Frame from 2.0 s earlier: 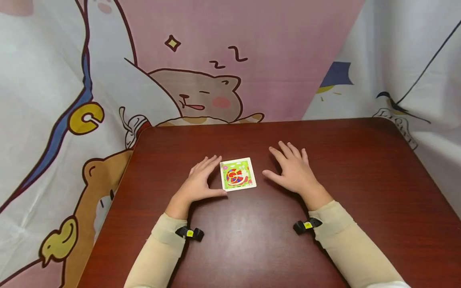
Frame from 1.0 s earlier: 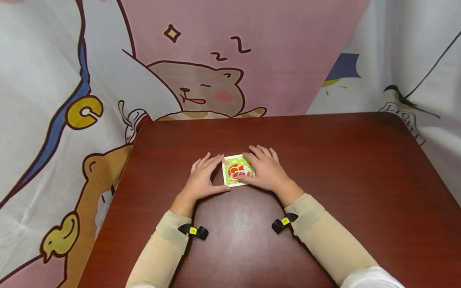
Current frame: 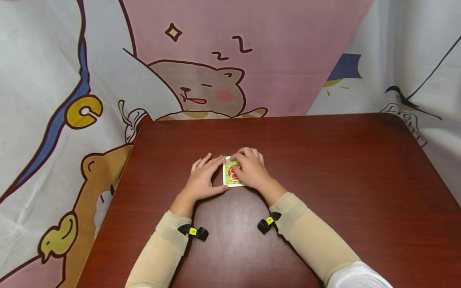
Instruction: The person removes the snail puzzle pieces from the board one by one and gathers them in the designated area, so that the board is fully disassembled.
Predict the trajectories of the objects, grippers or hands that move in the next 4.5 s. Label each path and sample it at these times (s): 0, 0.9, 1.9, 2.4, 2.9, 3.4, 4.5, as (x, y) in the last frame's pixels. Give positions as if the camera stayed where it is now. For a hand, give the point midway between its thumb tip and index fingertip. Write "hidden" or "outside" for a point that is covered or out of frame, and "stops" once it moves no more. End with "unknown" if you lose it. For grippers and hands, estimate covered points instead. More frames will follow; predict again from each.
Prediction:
green and pink corner puzzle piece: (228, 162) (228, 163) (229, 162) (236, 159) (257, 159) (262, 159) (262, 159)
right hand: (236, 164) (235, 163) (234, 163) (243, 159) (263, 158) (269, 159) (261, 157)

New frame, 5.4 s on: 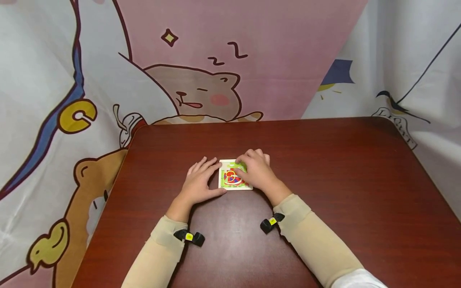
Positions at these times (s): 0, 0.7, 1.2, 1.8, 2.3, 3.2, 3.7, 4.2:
green edge puzzle piece with two tabs: (234, 166) (235, 166) (235, 166) (235, 166) (239, 163) (260, 161) (272, 161) (272, 162)
right hand: (240, 168) (241, 167) (241, 166) (237, 167) (242, 164) (264, 162) (277, 160) (277, 162)

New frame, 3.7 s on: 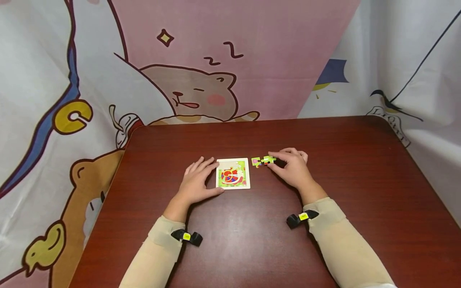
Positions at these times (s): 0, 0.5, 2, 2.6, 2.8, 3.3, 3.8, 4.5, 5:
right hand: (274, 159) (274, 161) (252, 166) (246, 166) (244, 166) (246, 167) (246, 166) (245, 166) (242, 167)

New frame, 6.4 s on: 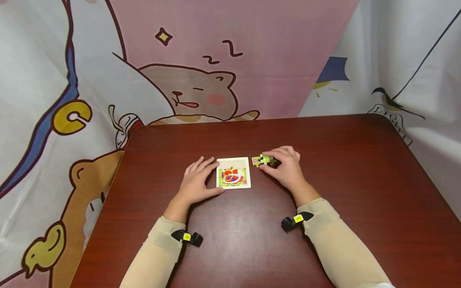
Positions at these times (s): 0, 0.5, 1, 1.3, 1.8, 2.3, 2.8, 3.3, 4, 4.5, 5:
light green corner puzzle piece: (265, 159) (274, 160) (284, 160) stops
right hand: (266, 161) (275, 162) (285, 161) (289, 161) (288, 161) (288, 161) (287, 162) (285, 159) (245, 169) (232, 172) (227, 173)

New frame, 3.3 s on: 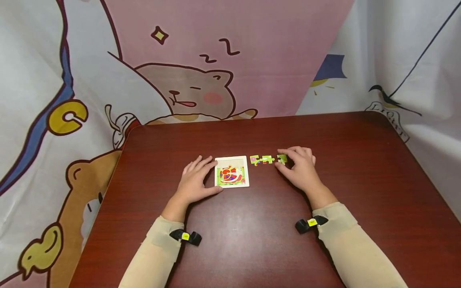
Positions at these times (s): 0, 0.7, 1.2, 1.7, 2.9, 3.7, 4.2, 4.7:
right hand: (282, 158) (243, 168) (230, 171) (225, 172) (227, 171) (225, 171) (228, 168) (234, 169)

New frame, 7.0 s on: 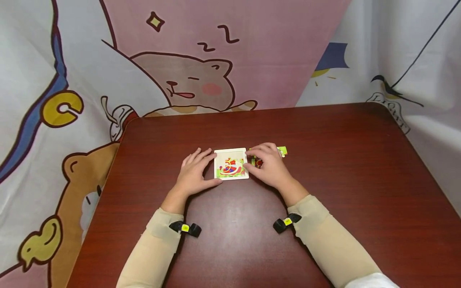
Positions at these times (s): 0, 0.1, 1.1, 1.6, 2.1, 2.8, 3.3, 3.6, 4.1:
red and white snail-shell puzzle piece: (232, 163) (232, 163) (231, 163) (232, 163) (232, 163) (230, 162) (235, 163) (245, 164) (266, 162)
right hand: (250, 160) (245, 161) (233, 164) (233, 164) (233, 164) (231, 165) (237, 167) (249, 166) (270, 164)

